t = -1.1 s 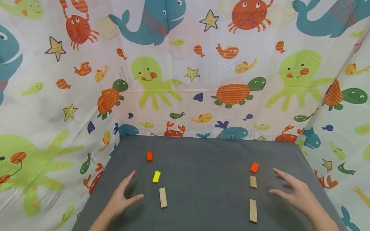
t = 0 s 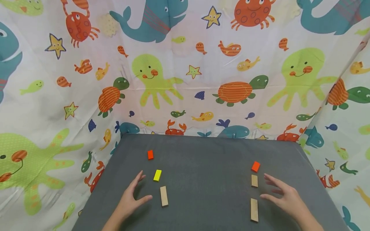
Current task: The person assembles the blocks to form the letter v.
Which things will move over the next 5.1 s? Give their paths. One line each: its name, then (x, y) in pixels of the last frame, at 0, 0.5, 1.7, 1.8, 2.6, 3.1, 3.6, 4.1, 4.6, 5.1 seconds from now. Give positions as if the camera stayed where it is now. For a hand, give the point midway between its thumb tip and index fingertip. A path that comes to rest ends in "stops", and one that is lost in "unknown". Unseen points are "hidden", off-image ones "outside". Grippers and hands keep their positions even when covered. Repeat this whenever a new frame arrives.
long wooden block: (254, 210) (254, 210) (254, 210) (254, 210) (254, 210) (253, 204) (250, 198) (247, 196) (243, 194) (238, 193)
left hand: (149, 180) (154, 181) (163, 190) (163, 190) (166, 195) (168, 195) (169, 194) (170, 192) (172, 191) (174, 190)
right hand: (261, 183) (256, 186) (254, 200) (254, 200) (252, 208) (250, 204) (248, 198) (245, 196) (241, 194) (236, 191)

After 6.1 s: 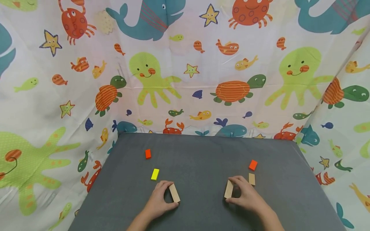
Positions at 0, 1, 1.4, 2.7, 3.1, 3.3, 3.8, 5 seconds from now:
long wooden block: (174, 193) (179, 191) (181, 191) (187, 189) (190, 189) (190, 189) (192, 189) (194, 188)
long wooden block: (229, 189) (224, 187) (222, 188) (214, 187) (209, 188) (209, 188) (206, 187) (204, 188)
left hand: (178, 191) (183, 189) (185, 190) (190, 187) (192, 188) (193, 188) (196, 187) (197, 186)
right hand: (227, 187) (222, 186) (220, 186) (212, 186) (209, 186) (208, 187) (205, 186) (204, 187)

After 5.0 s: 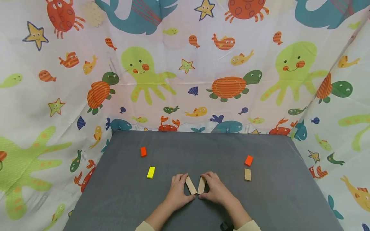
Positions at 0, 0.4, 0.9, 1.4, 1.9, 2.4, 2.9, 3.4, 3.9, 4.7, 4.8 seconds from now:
right hand: (201, 184) (201, 182) (205, 176) (208, 173) (213, 170) (215, 170) (221, 168) (230, 167) (237, 167) (246, 171) (246, 171)

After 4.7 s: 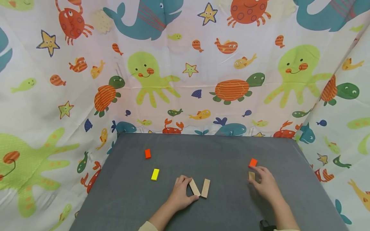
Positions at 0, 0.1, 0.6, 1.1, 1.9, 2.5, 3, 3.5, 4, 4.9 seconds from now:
short wooden block: (252, 177) (252, 177) (252, 177) (251, 178) (248, 178) (247, 174) (243, 172) (239, 170) (236, 169) (230, 168)
right hand: (250, 173) (250, 174) (250, 177) (250, 177) (247, 175) (246, 171) (243, 171) (239, 168) (235, 168) (230, 167)

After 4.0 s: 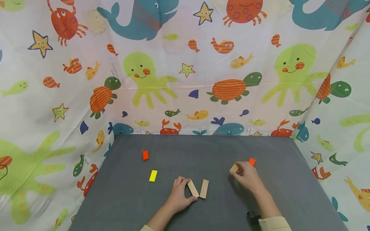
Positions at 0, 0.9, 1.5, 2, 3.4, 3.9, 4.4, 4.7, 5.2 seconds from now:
short wooden block: (234, 169) (229, 168) (226, 167) (223, 168) (209, 170) (208, 170) (207, 172) stops
right hand: (234, 168) (228, 167) (226, 166) (222, 167) (209, 169) (207, 169) (207, 170) stops

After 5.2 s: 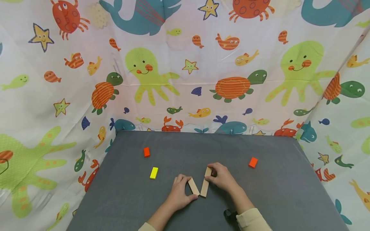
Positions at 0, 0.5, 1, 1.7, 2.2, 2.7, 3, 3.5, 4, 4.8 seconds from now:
right hand: (207, 171) (207, 171) (207, 171) (210, 166) (215, 164) (220, 162) (223, 161) (228, 160) (232, 160) (237, 158)

